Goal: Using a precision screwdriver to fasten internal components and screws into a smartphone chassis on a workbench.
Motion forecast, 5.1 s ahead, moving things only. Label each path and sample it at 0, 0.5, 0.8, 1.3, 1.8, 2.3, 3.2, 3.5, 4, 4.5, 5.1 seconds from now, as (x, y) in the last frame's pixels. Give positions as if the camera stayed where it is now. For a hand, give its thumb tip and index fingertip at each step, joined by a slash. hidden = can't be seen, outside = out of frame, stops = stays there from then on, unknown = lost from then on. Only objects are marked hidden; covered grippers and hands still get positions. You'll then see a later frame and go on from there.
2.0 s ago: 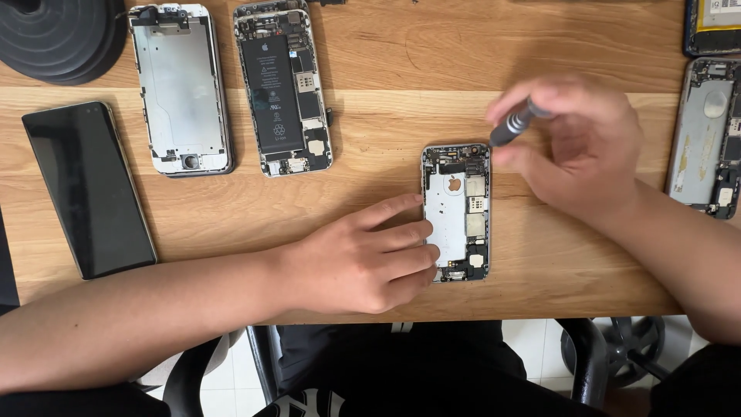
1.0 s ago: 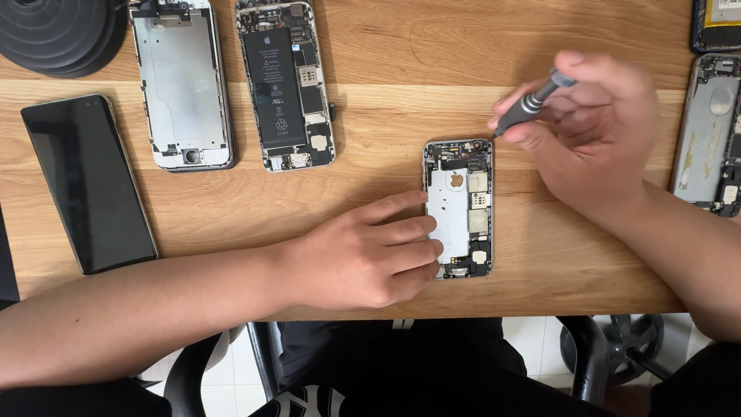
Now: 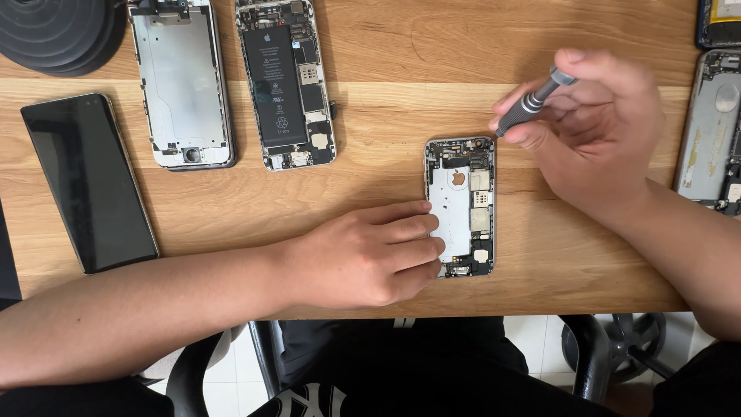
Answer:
gray precision screwdriver: (533, 103) (529, 113) (525, 123) (528, 118) (525, 138) (530, 109) (526, 118) (528, 134) (529, 128) (535, 122) (532, 107)
right hand: (508, 134)/(567, 71) (506, 135)/(564, 84) (501, 143)/(551, 97) (502, 135)/(557, 92) (527, 141)/(546, 130) (512, 129)/(566, 82) (506, 135)/(557, 91) (493, 164)/(552, 126) (543, 124)/(558, 110) (509, 145)/(585, 101) (503, 136)/(570, 82)

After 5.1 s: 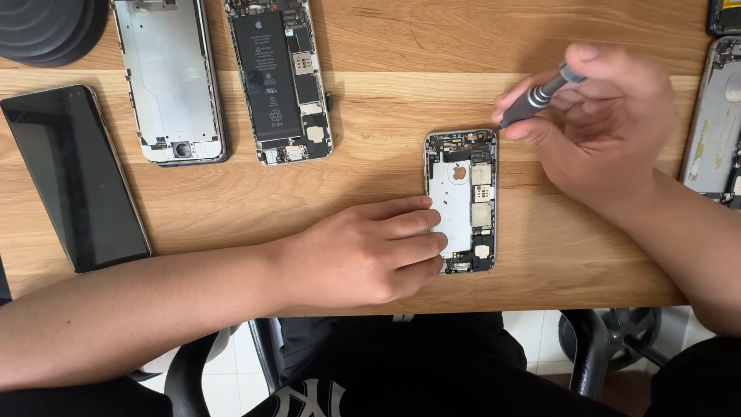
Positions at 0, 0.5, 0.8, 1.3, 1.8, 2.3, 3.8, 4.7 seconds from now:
gray precision screwdriver: (538, 97) (545, 98) (540, 107) (530, 123) (539, 138) (537, 133) (537, 116) (543, 102)
left hand: (438, 260)/(430, 262) (439, 258)/(429, 263) (437, 256)/(427, 263) (437, 257)/(423, 264) (439, 257)/(420, 263) (437, 257)/(422, 262) (439, 263)/(427, 264) (460, 222)/(464, 213)
right hand: (507, 128)/(580, 70) (512, 119)/(586, 65) (513, 130)/(581, 75) (509, 143)/(557, 92) (511, 175)/(582, 124) (537, 138)/(568, 116) (522, 140)/(591, 91) (508, 139)/(589, 66)

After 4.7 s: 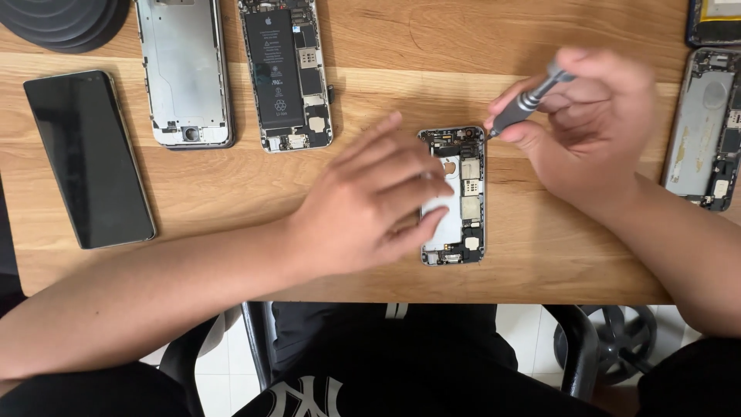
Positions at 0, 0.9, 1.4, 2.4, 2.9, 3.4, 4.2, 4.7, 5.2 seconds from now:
gray precision screwdriver: (528, 101) (512, 137) (535, 106) (511, 185) (512, 200) (519, 203) (511, 198) (508, 190) (513, 186)
left hand: (449, 209)/(453, 202) (462, 205)/(455, 160) (456, 204)/(449, 200) (438, 278)/(448, 151) stops
right hand: (496, 136)/(567, 68) (478, 168)/(557, 100) (506, 133)/(590, 63) (498, 202)/(526, 179) (499, 241)/(527, 205) (506, 222)/(531, 214) (522, 196)/(524, 206) (500, 189)/(529, 185) (511, 225)/(537, 178)

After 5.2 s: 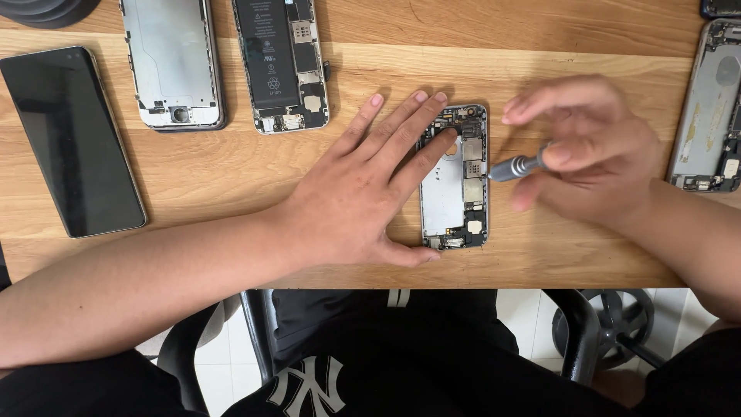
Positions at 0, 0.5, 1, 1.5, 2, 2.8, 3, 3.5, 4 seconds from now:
gray precision screwdriver: (521, 166) (519, 167) (522, 164) (508, 158) (507, 166) (493, 200) (494, 212) (499, 219) (506, 224)
left hand: (443, 266)/(457, 129) (442, 265)/(454, 129) (441, 265)/(455, 130) (443, 266)/(454, 131) (463, 218)/(463, 185) (450, 193)/(450, 186) (449, 192)/(453, 184) (443, 222)/(465, 186) (444, 220)/(466, 188)
right hand: (518, 207)/(548, 156) (529, 152)/(540, 166) (523, 218)/(550, 152) (498, 198)/(517, 134) (483, 197)/(552, 139) (500, 198)/(502, 197) (482, 219)/(484, 232) (491, 251)/(523, 231) (514, 222)/(515, 251)

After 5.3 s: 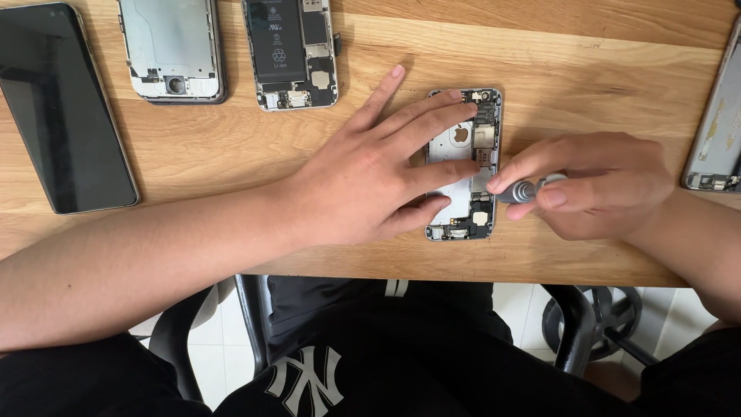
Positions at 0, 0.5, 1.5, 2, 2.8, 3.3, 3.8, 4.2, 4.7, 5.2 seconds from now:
gray precision screwdriver: (522, 191) (524, 198) (529, 199) (535, 192) (523, 188) (529, 187) (529, 168) (537, 165) (508, 193) (486, 222)
left hand: (449, 202)/(476, 170) (450, 201)/(474, 170) (451, 202)/(478, 174) (450, 199)/(476, 171) (453, 203)/(477, 174) (451, 201)/(478, 173) (449, 199)/(476, 171) (485, 201)/(476, 186) (471, 188)/(482, 155) (458, 202)/(488, 138)
right hand: (505, 194)/(536, 199) (501, 206)/(531, 212) (525, 239)/(553, 217) (527, 221)/(560, 199) (531, 206)/(538, 196) (521, 210)/(560, 194) (517, 201)/(555, 154) (492, 174)/(589, 135) (507, 191)/(529, 191) (481, 218)/(492, 231)

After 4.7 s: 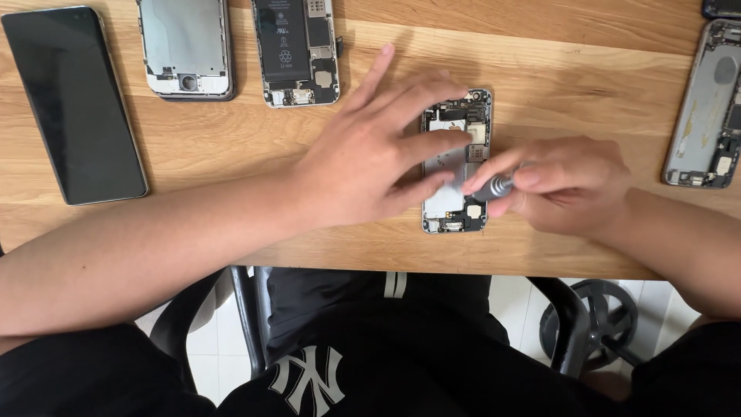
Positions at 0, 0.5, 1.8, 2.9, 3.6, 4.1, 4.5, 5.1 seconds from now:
gray precision screwdriver: (498, 185) (478, 213) (487, 227) (472, 214) (482, 226) (476, 218) stops
left hand: (463, 181)/(474, 150) (452, 195)/(478, 135) stops
right hand: (498, 185)/(516, 180) (473, 212)/(483, 219) (506, 249)/(492, 249) (465, 209)/(476, 225) (498, 233)/(490, 247) (471, 237)/(495, 236) (493, 227)/(496, 232) (501, 211)/(494, 229)

